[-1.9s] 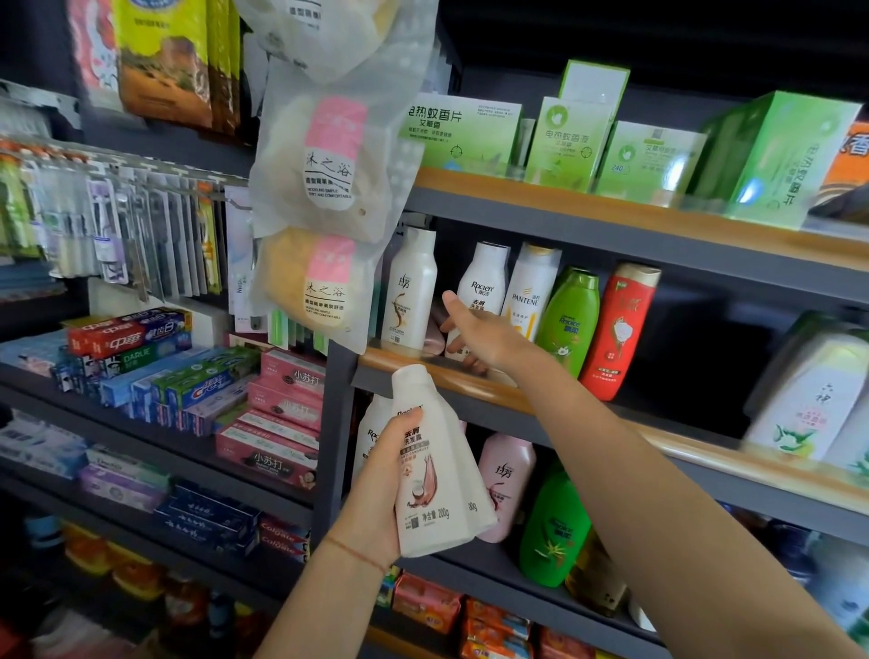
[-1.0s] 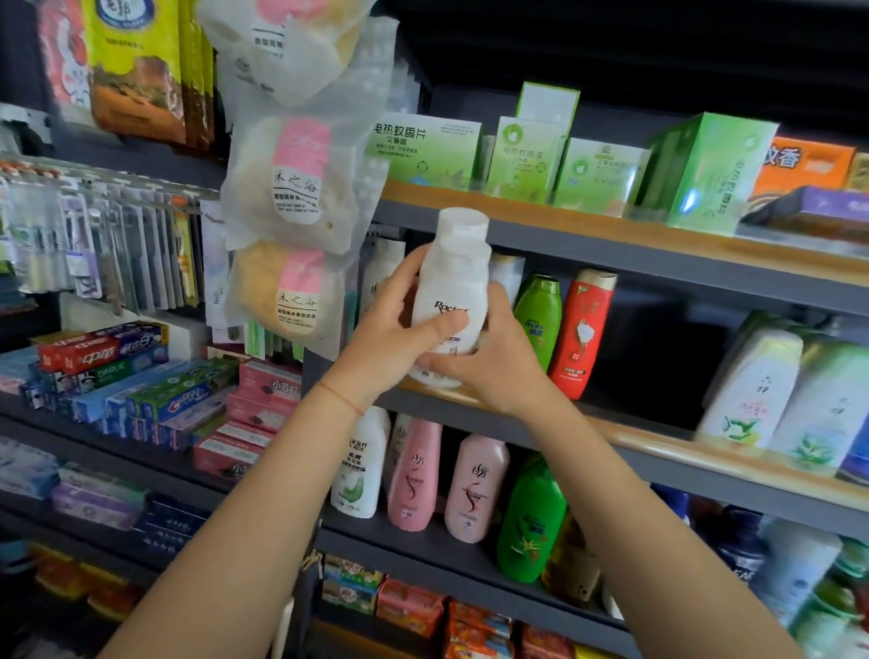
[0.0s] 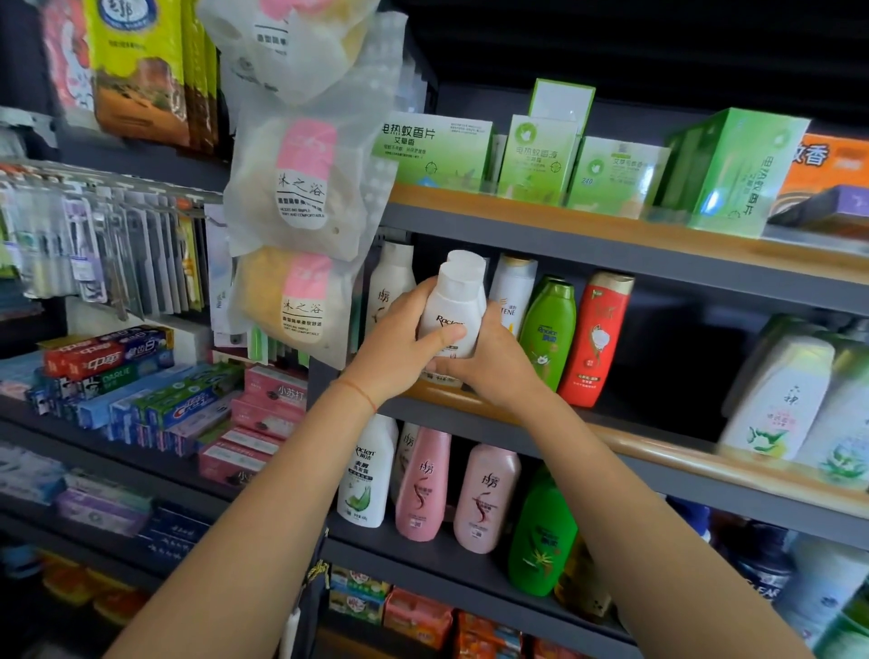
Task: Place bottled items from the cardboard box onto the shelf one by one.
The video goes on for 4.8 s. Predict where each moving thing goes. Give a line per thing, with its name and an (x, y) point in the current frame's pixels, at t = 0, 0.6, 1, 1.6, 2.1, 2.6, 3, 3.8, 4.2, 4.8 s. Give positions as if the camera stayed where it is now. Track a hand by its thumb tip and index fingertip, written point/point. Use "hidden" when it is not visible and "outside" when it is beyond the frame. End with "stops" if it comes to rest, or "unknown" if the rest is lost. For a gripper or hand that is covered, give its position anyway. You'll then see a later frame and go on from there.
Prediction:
teal shampoo bottle: hidden hidden hidden outside outside outside outside outside (410, 644) (504, 624)
left hand: (459, 327)/(450, 282) (460, 312)/(439, 278) (445, 314)/(435, 279) (264, 642)/(271, 632) outside outside outside outside (408, 598)/(402, 603) (521, 591)/(487, 584)
right hand: (424, 364)/(467, 317) (458, 330)/(476, 297) (462, 335)/(481, 299) (324, 621)/(320, 629) outside outside outside outside outside/(409, 635) (533, 567)/(508, 561)

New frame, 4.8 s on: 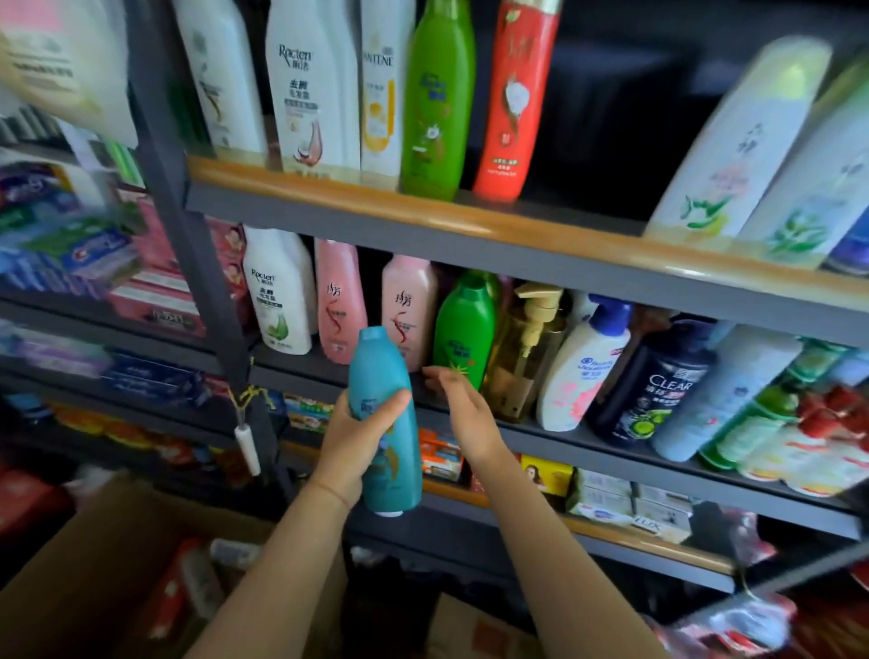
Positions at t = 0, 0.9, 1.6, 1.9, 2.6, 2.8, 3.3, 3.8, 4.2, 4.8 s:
teal shampoo bottle: (384, 421) (386, 404) (399, 331) (394, 336) (401, 331) (408, 332) (412, 331) (341, 350) (310, 353) (297, 357)
pale pink shampoo bottle: (407, 307) (407, 307) (407, 307) (407, 307) (407, 307) (407, 307) (407, 307) (407, 307) (393, 313) (382, 330)
left hand: (412, 395)/(393, 393) (418, 389)/(399, 379) (423, 357)/(402, 308) (415, 351)/(396, 316) (430, 376)/(393, 342) (436, 375)/(397, 345) (440, 375)/(402, 342) (381, 370)/(359, 351) (349, 368)/(332, 350) (328, 358)/(323, 352)
right hand: (437, 375)/(418, 374) (445, 371)/(423, 368) (395, 373)/(417, 346) (404, 370)/(431, 364) (434, 378)/(452, 379) (448, 373)/(468, 379) (452, 370)/(465, 388) (403, 335)/(415, 312) (395, 266)/(421, 270) (366, 319)/(397, 319)

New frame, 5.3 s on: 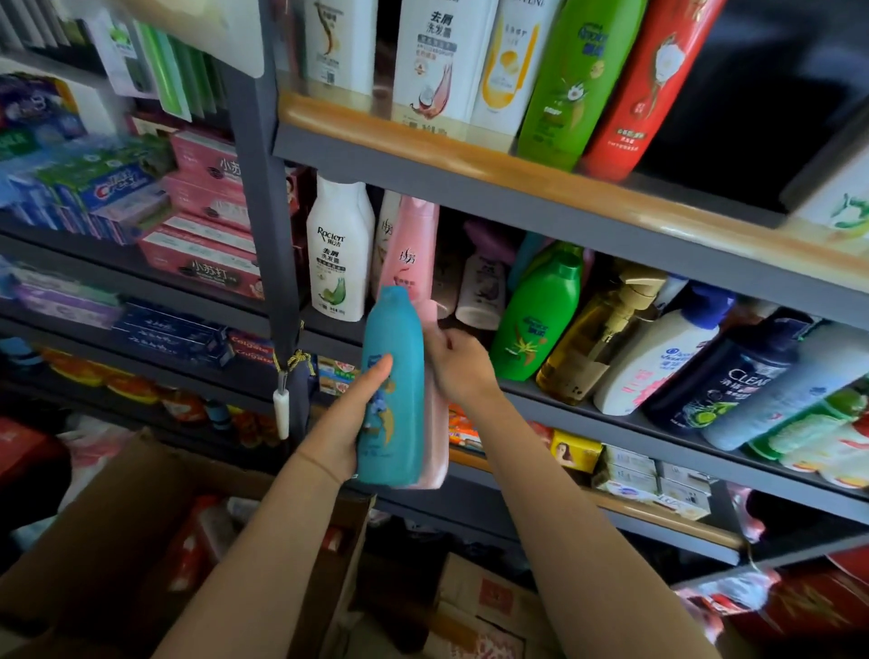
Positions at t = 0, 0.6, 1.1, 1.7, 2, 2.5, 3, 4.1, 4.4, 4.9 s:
teal shampoo bottle: (391, 389) (369, 405) (344, 394) (359, 396) (366, 399) (363, 398) (365, 401) (355, 407) stops
pale pink shampoo bottle: (430, 408) (387, 405) (351, 372) (377, 369) (391, 371) (384, 364) (386, 374) (374, 382) stops
beige shampoo bottle: (447, 285) (447, 285) (447, 285) (447, 285) (447, 285) (440, 277) (436, 296) (456, 274) (450, 268) (446, 263)
left hand: (394, 364)/(421, 373) (370, 370)/(391, 375) (349, 364)/(367, 365) (358, 373)/(380, 369) (364, 375)/(386, 372) (367, 370)/(386, 372) (364, 376)/(384, 374) (355, 382)/(376, 379) stops
right hand: (420, 325)/(433, 358) (435, 355)/(420, 356) (390, 304)/(417, 297) (428, 317)/(430, 288) (433, 342)/(437, 290) (425, 331)/(423, 290) (415, 333)/(462, 307) (427, 301)/(467, 294) (427, 287)/(464, 281) (432, 285)/(463, 286)

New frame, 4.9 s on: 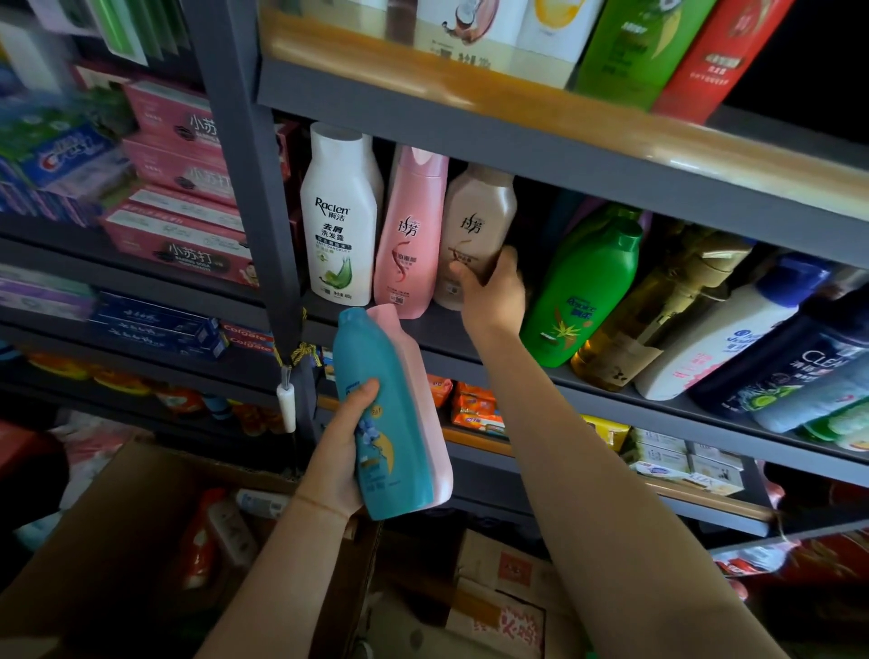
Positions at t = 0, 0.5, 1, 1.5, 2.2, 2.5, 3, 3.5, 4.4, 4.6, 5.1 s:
teal shampoo bottle: (382, 414) (382, 409) (381, 414) (387, 415) (399, 423) (406, 429) (410, 433) (397, 431) (380, 435) (376, 427) (371, 416)
pale pink shampoo bottle: (424, 406) (423, 401) (422, 408) (428, 408) (441, 417) (449, 422) (455, 425) (442, 430) (423, 427) (420, 420) (414, 409)
beige shampoo bottle: (474, 236) (465, 216) (474, 227) stops
large white Rocien coconut shampoo bottle: hidden hidden (510, 262) (502, 266) (499, 265) (496, 264) (490, 279) (484, 327) (497, 316) (518, 289) (476, 252)
left hand: (380, 386)/(404, 381) (379, 383)/(402, 378) (389, 385)/(405, 383) (386, 387)/(410, 383) (397, 394)/(420, 392) (403, 398)/(426, 397) (411, 402)/(438, 402) (398, 400)/(420, 399) (378, 400)/(399, 397) (375, 392)/(395, 389) (370, 384)/(391, 379)
right hand: (454, 262)/(487, 260) (457, 247)/(480, 234) (469, 314)/(507, 267) (471, 323)/(497, 272) (499, 324)/(502, 276) (502, 316)/(505, 276) (484, 342)/(493, 286) (467, 345)/(505, 335) (469, 360)/(474, 336) (464, 333)/(488, 297) (450, 296)/(480, 270)

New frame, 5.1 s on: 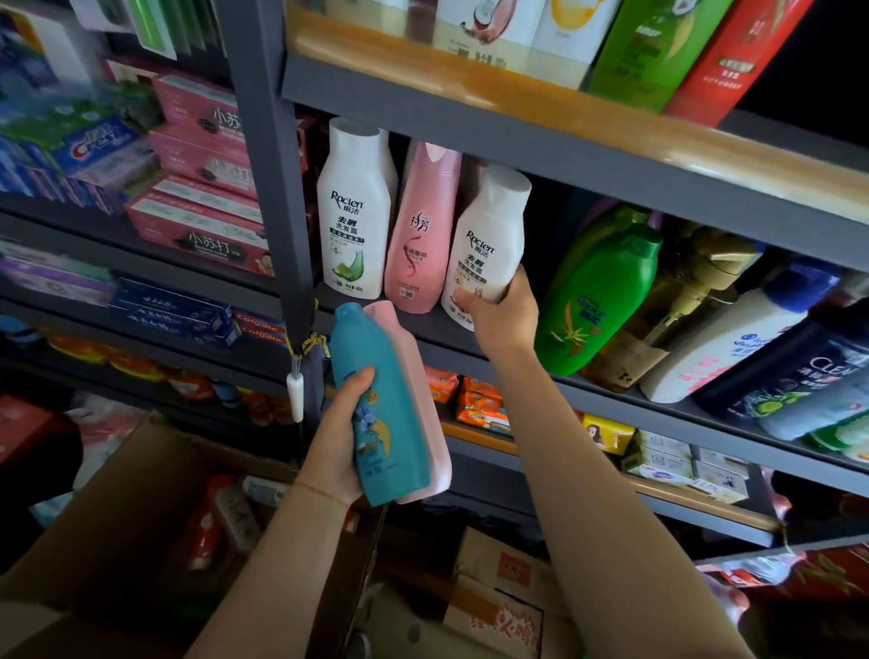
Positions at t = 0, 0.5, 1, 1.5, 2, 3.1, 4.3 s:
teal shampoo bottle: (377, 405) (384, 401) (391, 406) (393, 410) (394, 404) (381, 404) (473, 407)
pale pink shampoo bottle: (420, 399) (425, 394) (433, 398) (436, 402) (442, 388) (488, 255) (485, 247)
left hand: (378, 373)/(399, 370) (385, 371)/(408, 369) (390, 376)/(413, 373) (388, 381)/(413, 378) (394, 376)/(421, 372) (385, 373)/(397, 368) (495, 369)/(479, 366)
right hand: (459, 292)/(489, 268) (462, 290)/(492, 266) (469, 278)/(502, 260) (467, 280)/(496, 264) (419, 373)/(432, 381) (465, 313)/(497, 285) (542, 388)/(549, 337)

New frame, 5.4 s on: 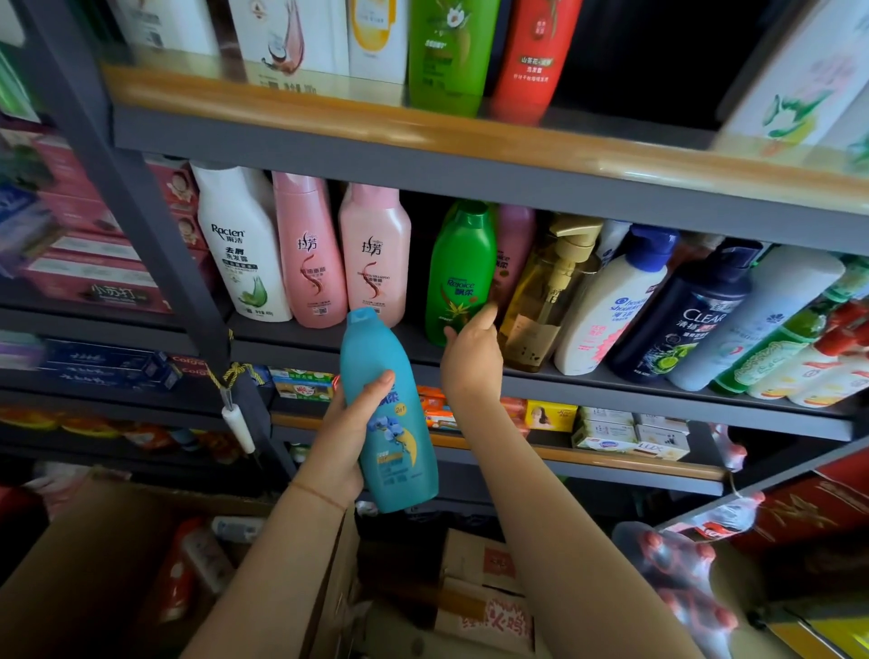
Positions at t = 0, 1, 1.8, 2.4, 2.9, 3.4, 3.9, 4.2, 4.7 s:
teal shampoo bottle: (387, 410) (369, 410) (448, 289) (474, 290) (486, 276) (495, 276) hidden hidden hidden
bright green shampoo bottle: (462, 274) (441, 258) (445, 240) (445, 240) (445, 240) (445, 240) hidden hidden hidden
dark green shampoo bottle: hidden hidden hidden hidden hidden hidden (239, 658) (239, 658) outside
left hand: (392, 375)/(396, 371) (378, 380)/(383, 376) (464, 312)/(445, 279) (474, 335)/(454, 291) (477, 319)/(451, 284) (464, 324)/(449, 295) (157, 621)/(168, 621) outside outside
right hand: (453, 325)/(487, 307) (428, 306)/(465, 294) (439, 354)/(452, 319) (469, 363)/(488, 335) (486, 366)/(496, 335) (478, 364)/(478, 348) (222, 554)/(220, 563) (207, 614)/(205, 619) outside

